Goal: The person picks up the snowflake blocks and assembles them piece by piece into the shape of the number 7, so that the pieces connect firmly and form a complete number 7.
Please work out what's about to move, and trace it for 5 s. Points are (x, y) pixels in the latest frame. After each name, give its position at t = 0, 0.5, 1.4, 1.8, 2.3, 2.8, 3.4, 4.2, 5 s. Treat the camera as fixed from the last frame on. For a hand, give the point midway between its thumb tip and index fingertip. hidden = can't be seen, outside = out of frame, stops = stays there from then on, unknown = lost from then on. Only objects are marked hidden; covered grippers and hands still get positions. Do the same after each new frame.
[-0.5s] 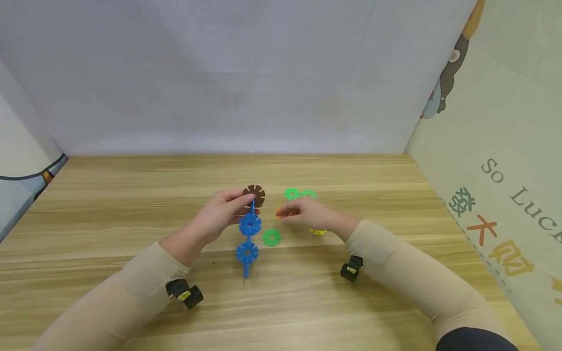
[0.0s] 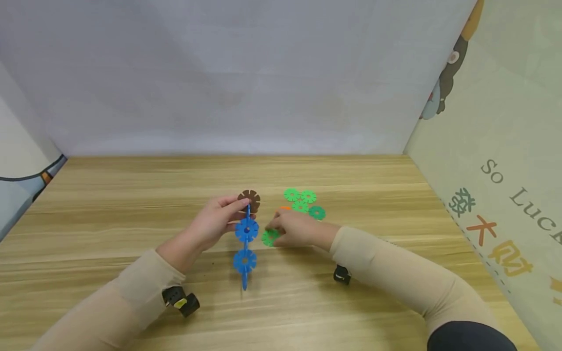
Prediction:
blue snowflake block chain: (246, 246) (250, 251) (255, 252) (259, 253) (257, 257) (264, 266) (255, 266) (251, 271) (255, 271)
brown snowflake block: (249, 202) (250, 207) (257, 207) (257, 208) (255, 211) (254, 216) (248, 215) hidden hidden
green snowflake block: (271, 238) (281, 237) (278, 205) (275, 207) (270, 210) (272, 214) (268, 217) (267, 224) (268, 223)
left hand: (251, 201) (252, 205) (258, 206) (260, 208) (261, 212) (271, 212) (265, 216) (265, 223) (264, 221)
right hand: (268, 233) (278, 232) (276, 207) (273, 209) (270, 213) (274, 213) (308, 207) (297, 209) (287, 203)

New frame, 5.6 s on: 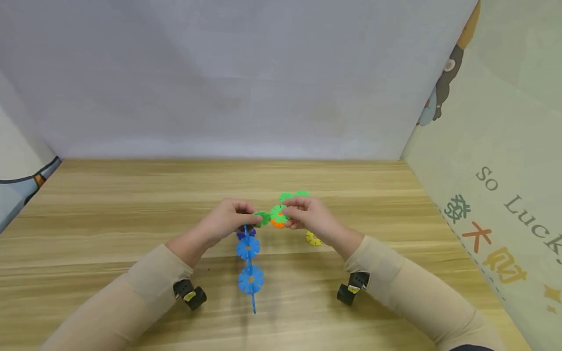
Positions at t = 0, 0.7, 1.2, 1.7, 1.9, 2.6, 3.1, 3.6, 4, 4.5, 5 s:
green snowflake block: (262, 218) (262, 219) (264, 217) (260, 221) (260, 219) (262, 223) (263, 224) (258, 224) (254, 224) (257, 233) (255, 233)
light green snowflake block: (279, 214) (277, 218) (279, 218) (273, 219) (274, 217) (274, 219) (273, 221) (273, 220) (269, 219) (270, 226) (269, 225)
light green snowflake block: (301, 195) (301, 195) (301, 195) (301, 195) (301, 195) (301, 195) (301, 195) (301, 195) (301, 195) (305, 198) (305, 208)
left hand: (259, 218) (260, 217) (260, 214) (259, 212) (260, 209) (264, 212) (266, 213) (274, 214) (267, 213) (268, 220) (266, 219)
right hand: (279, 206) (276, 209) (278, 210) (272, 212) (274, 211) (274, 212) (272, 213) (272, 212) (296, 196) (302, 198) (297, 206)

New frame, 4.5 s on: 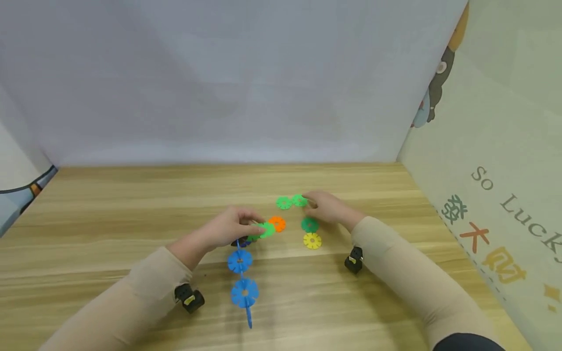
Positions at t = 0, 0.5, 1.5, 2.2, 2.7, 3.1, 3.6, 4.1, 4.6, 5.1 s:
blue snowflake block chain: (242, 277) (242, 277) (244, 272) (243, 269) (236, 265) (234, 264) (235, 263) (234, 260) (226, 257) (221, 258)
green snowflake block: (253, 237) (250, 237) hidden (254, 226) (249, 227) (248, 224) hidden hidden hidden hidden
light green snowflake block: (266, 230) (264, 229) (267, 223) (266, 220) (263, 220) (262, 219) (263, 219) (261, 215) (255, 213) (253, 217)
light green snowflake block: (299, 201) (300, 211) (289, 215) (282, 215) (275, 217) (274, 216) (274, 216) (271, 213) (268, 210) (265, 209)
left hand: (263, 224) (262, 223) (263, 217) (264, 215) (260, 215) (259, 213) (260, 212) (258, 209) (255, 207) (262, 211)
right hand: (299, 201) (293, 210) (285, 217) (278, 218) (272, 218) (271, 215) (270, 215) (266, 212) stops

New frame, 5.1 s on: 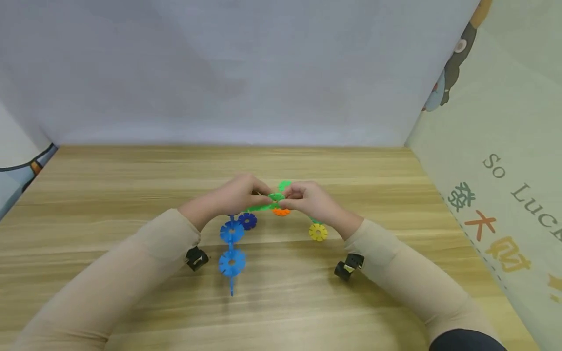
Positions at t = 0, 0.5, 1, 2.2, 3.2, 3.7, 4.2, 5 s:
blue snowflake block chain: (232, 248) (229, 246) (234, 249) (234, 253) (223, 249) (223, 256) (222, 254) (218, 258)
light green snowflake block: (276, 199) (267, 198) (268, 197) (267, 196) (267, 202) (267, 207) (267, 203) (258, 201)
light green snowflake block: (285, 185) (285, 185) (287, 189) (282, 194) (280, 202) (280, 206) (281, 205) (272, 201)
right hand: (276, 201) (287, 183) (281, 189) (279, 186) (277, 197) (277, 199) (279, 196) (314, 207)

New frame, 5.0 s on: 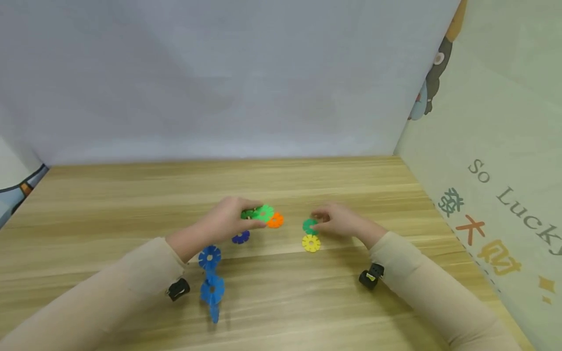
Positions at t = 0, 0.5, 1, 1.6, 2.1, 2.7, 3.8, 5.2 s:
blue snowflake block chain: (211, 274) (208, 277) (214, 279) (213, 280) (202, 279) (198, 273) (205, 267) (201, 291)
light green snowflake block: (264, 214) (261, 215) (268, 219) (269, 220) (262, 220) (260, 216) (253, 201) hidden
dark green snowflake block: (311, 226) (310, 229) (292, 218) (283, 216) (276, 216) (274, 215) (269, 195) (270, 217)
yellow snowflake block: (311, 243) (311, 243) (311, 243) (311, 243) (311, 243) (311, 243) (317, 243) (289, 217)
left hand: (263, 213) (260, 214) (268, 221) (268, 224) (260, 226) (266, 219) (265, 201) (266, 223)
right hand: (307, 218) (305, 226) (288, 217) (278, 215) (271, 216) (269, 216) (313, 238) (285, 211)

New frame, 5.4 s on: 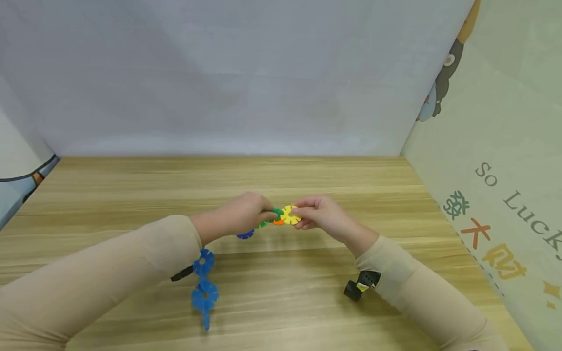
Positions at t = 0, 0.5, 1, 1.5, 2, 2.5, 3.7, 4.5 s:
blue snowflake block chain: (204, 279) (197, 275) (196, 266) (181, 270) (190, 265) (193, 269) (187, 278) (185, 277)
brown snowflake block: hidden hidden (196, 210) (189, 205) (186, 212) hidden hidden (185, 215)
dark green snowflake block: (276, 214) (275, 211) (274, 205) (263, 204) (258, 202) (259, 205) stops
yellow snowflake block: (291, 214) (288, 214) (284, 208) (274, 207) (272, 202) (274, 204) (271, 210) (270, 211)
orange snowflake block: (278, 221) (278, 221) (278, 221) (278, 221) (278, 221) (281, 216) (291, 204) (289, 209)
left hand: (271, 219) (272, 218) (271, 212) (275, 207) (270, 202) (271, 205) (269, 211) (269, 211)
right hand: (287, 209) (284, 210) (281, 203) (273, 201) (280, 208) (281, 220) (288, 202) (287, 209)

